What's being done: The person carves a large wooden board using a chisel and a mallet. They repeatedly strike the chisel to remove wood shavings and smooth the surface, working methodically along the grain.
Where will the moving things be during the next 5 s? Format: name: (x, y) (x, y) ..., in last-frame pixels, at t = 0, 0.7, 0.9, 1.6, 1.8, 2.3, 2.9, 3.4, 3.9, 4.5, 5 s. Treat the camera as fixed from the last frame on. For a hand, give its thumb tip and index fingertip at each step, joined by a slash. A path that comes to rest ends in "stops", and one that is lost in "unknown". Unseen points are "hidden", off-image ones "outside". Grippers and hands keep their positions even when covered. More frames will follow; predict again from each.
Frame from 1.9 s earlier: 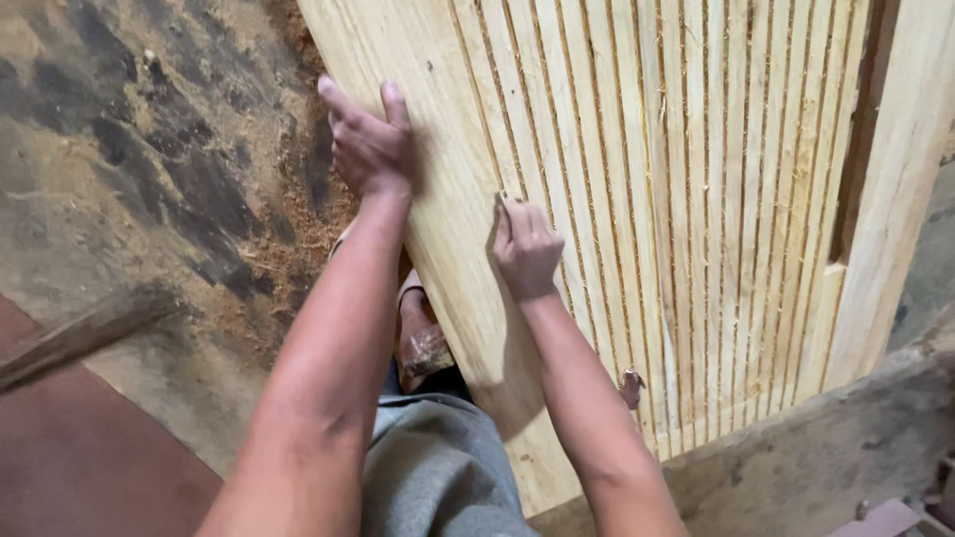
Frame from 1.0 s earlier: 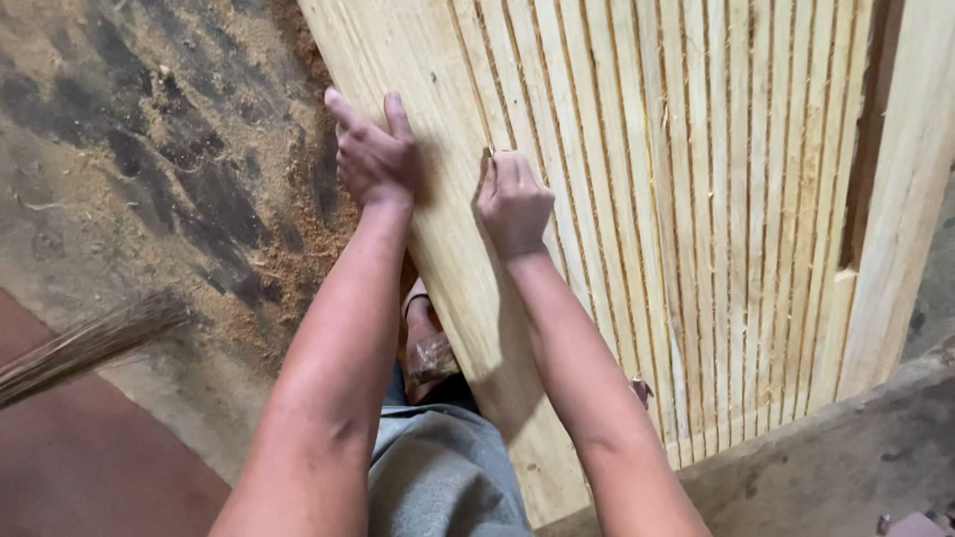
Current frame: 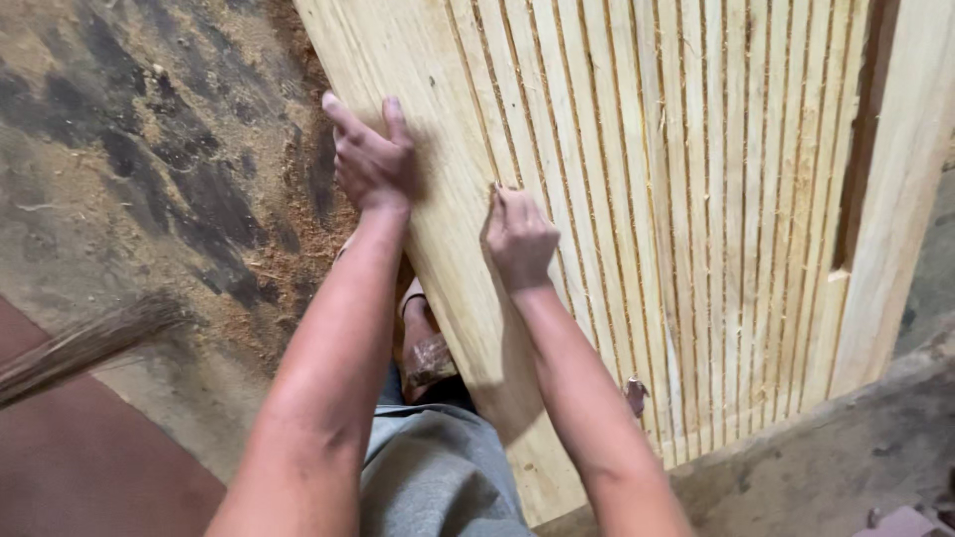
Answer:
folded maroon sandpaper: (498, 191) (520, 259) (496, 167) (505, 211) (512, 234) (508, 231) (487, 158) (471, 120) (495, 182) (497, 185) (497, 207)
right hand: (501, 204)/(502, 205) (519, 257)/(521, 260) (504, 178)/(503, 175) (506, 209)/(508, 207) (511, 230)/(514, 232) (508, 223)/(509, 226) (490, 159)/(487, 157) (480, 123)/(478, 122) (496, 181)/(496, 182) (496, 176)/(494, 176) (492, 192)/(492, 191)

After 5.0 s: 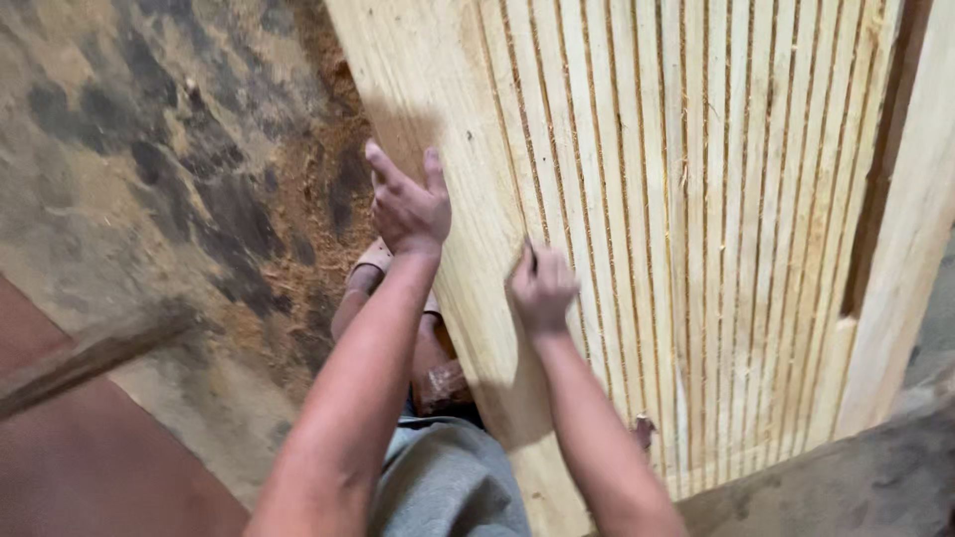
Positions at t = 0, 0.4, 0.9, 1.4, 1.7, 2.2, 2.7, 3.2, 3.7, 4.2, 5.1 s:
folded maroon sandpaper: (530, 249) (508, 139) (518, 177) (530, 207) (541, 272) (530, 262) (538, 258) (541, 276) (545, 299) (541, 289) (541, 276)
left hand: (430, 145)/(363, 133) (433, 156)/(367, 146) (431, 156)/(368, 145) (440, 151)/(375, 140) (439, 149)/(372, 138) (421, 148)/(359, 134) (420, 140)/(358, 126) (419, 138)/(357, 126) (418, 136)/(350, 126) (415, 134)/(344, 128) (431, 127)/(368, 115)
right hand: (526, 233)/(527, 233) (507, 148)/(510, 152) (527, 189)/(523, 188) (533, 204)/(532, 210) (536, 260)/(539, 257) (533, 260)/(534, 239) (538, 272)/(541, 267) (542, 291)/(545, 294) (548, 317)/(546, 313) (542, 314)/(542, 314) (548, 282)/(546, 283)

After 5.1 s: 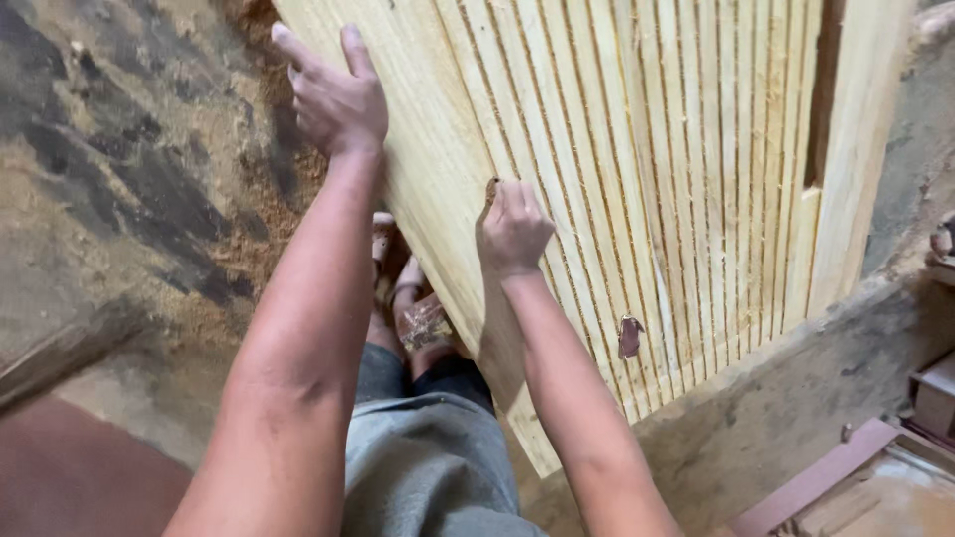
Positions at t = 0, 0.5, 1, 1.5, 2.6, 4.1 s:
folded maroon sandpaper: (494, 188) (502, 239) (498, 226) (495, 228) (478, 168) (533, 287)
left hand: (343, 35)/(271, 34) (355, 81)/(272, 74) (351, 83)/(276, 77) (349, 76)/(274, 72) (354, 79)/(284, 74) (351, 70)/(279, 71)
right hand: (501, 193)/(499, 195) (503, 228)/(503, 234) (499, 222)/(498, 228) (497, 223)/(494, 235) (488, 166)/(485, 175) (542, 292)/(541, 284)

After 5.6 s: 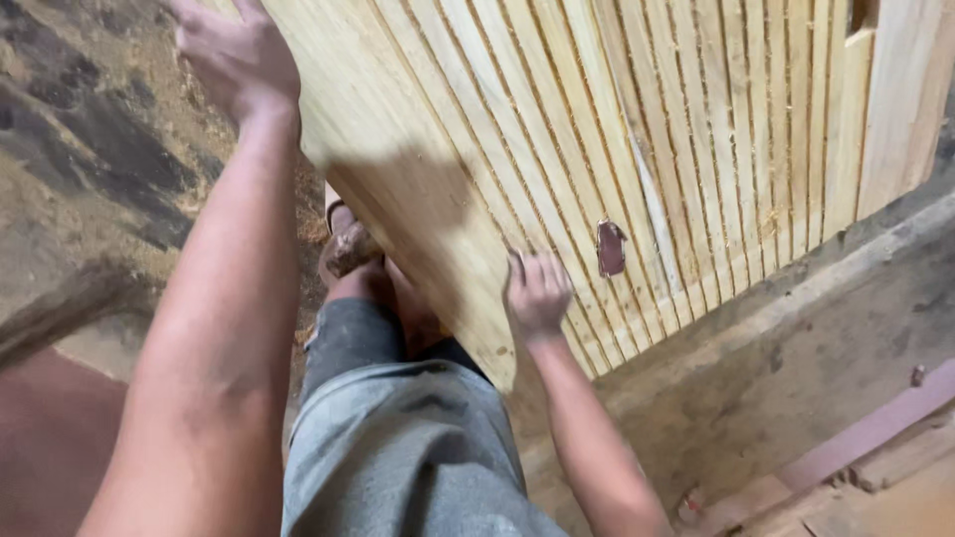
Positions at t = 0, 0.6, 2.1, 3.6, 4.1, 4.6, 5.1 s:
folded maroon sandpaper: (516, 258) (533, 304) (490, 264) (432, 181) (411, 92) (501, 220) (585, 359)
left hand: outside (220, 2)/(198, 8) outside outside outside outside outside
right hand: (516, 265)/(523, 270) (529, 280)/(534, 285) (506, 250)/(507, 255) (463, 179)/(465, 181) (445, 126)/(445, 119) (502, 231)/(508, 231) (575, 357)/(582, 361)

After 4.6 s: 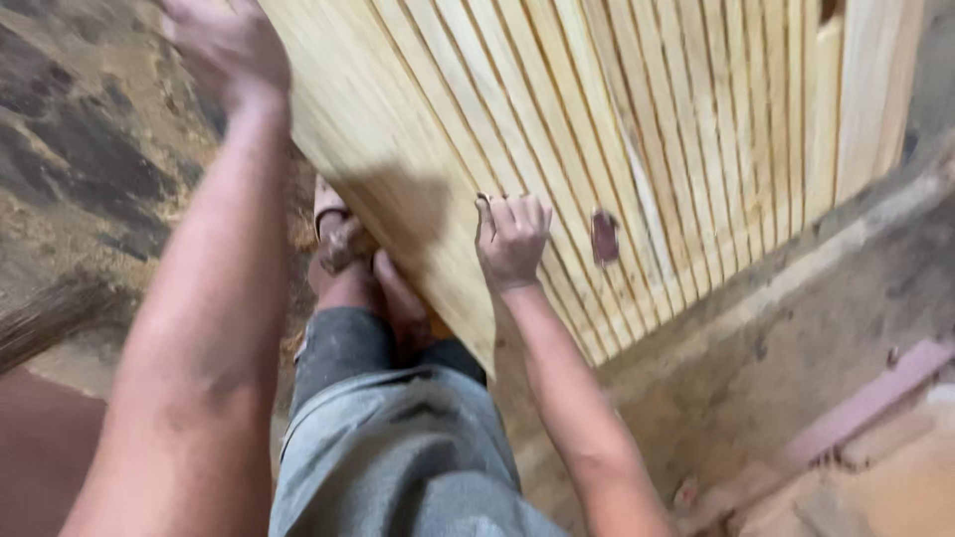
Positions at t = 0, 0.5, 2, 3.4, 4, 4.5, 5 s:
folded maroon sandpaper: (485, 204) (574, 342) (388, 40) outside outside hidden hidden
red-handled chisel: hidden hidden hidden outside outside (578, 231) (577, 229)
left hand: outside outside outside (277, 22)/(198, 17) outside unknown
right hand: (488, 221)/(494, 221) (565, 344)/(572, 347) (402, 59)/(415, 65) outside outside (614, 206)/(565, 204) (615, 234)/(564, 222)

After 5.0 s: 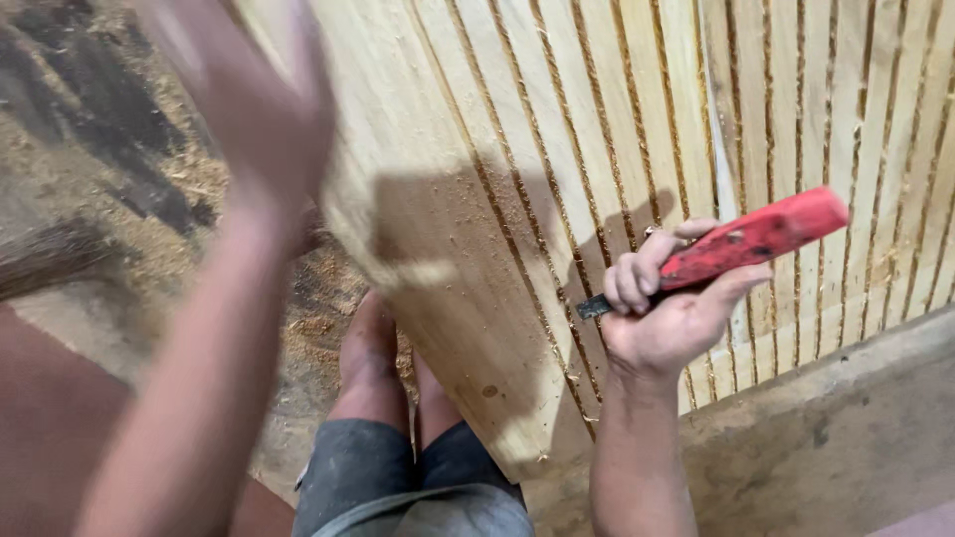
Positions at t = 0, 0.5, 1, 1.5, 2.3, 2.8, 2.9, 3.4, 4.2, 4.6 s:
red-handled chisel: (704, 260) (717, 280) (707, 238) (649, 73) (602, 88) (602, 148) (613, 161) (613, 306) (582, 358) (572, 362)
left hand: (365, 135)/(240, 11) (537, 354)/(540, 305) (469, 221)/(480, 145) (467, 136)/(418, 55) (465, 134)/(416, 47) (462, 129)/(418, 44) (462, 130)/(419, 46) (500, 258)/(483, 203) (554, 371)/(557, 315) (555, 368)/(554, 312)
right hand: (776, 281)/(682, 245) (803, 311)/(698, 270) (776, 265)/(682, 223) (768, 100)/(622, 69) (652, 147)/(575, 83) (656, 181)/(616, 129) (664, 170)/(636, 140) (630, 337)/(626, 293) (576, 383)/(599, 356) (571, 383)/(587, 350)

